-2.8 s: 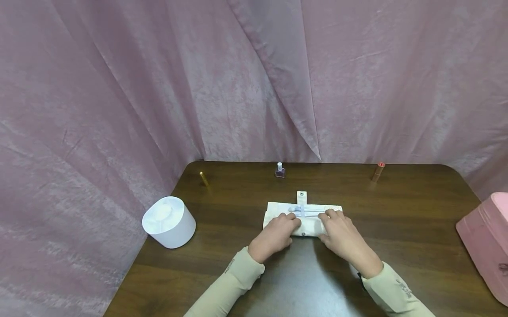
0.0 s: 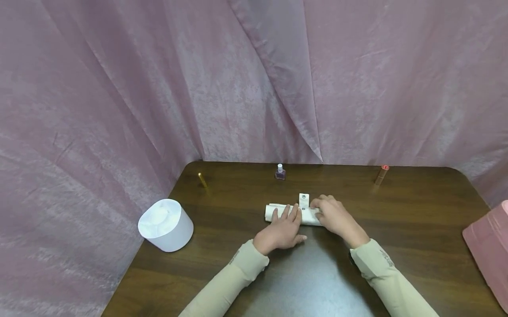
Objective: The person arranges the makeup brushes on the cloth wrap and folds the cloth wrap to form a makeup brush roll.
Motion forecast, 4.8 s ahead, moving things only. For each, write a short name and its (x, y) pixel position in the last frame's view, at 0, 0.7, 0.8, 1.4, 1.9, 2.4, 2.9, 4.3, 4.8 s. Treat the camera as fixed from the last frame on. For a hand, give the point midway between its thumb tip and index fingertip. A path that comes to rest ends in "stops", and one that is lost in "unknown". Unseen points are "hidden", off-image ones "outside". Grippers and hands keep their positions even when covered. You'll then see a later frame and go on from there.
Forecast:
right hand: (312, 210) (309, 205) (306, 199) (302, 203) (301, 204) (302, 208) (305, 212) (313, 210) (316, 212)

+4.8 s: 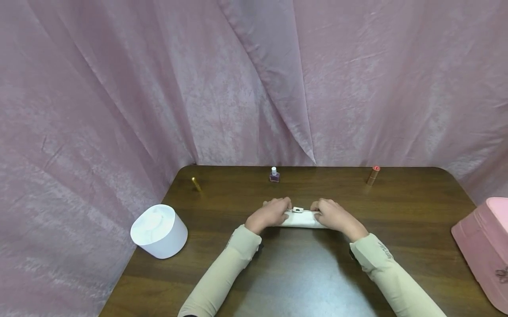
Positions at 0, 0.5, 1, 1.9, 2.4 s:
left hand: (286, 212) (283, 216) (278, 221) (271, 220) unknown

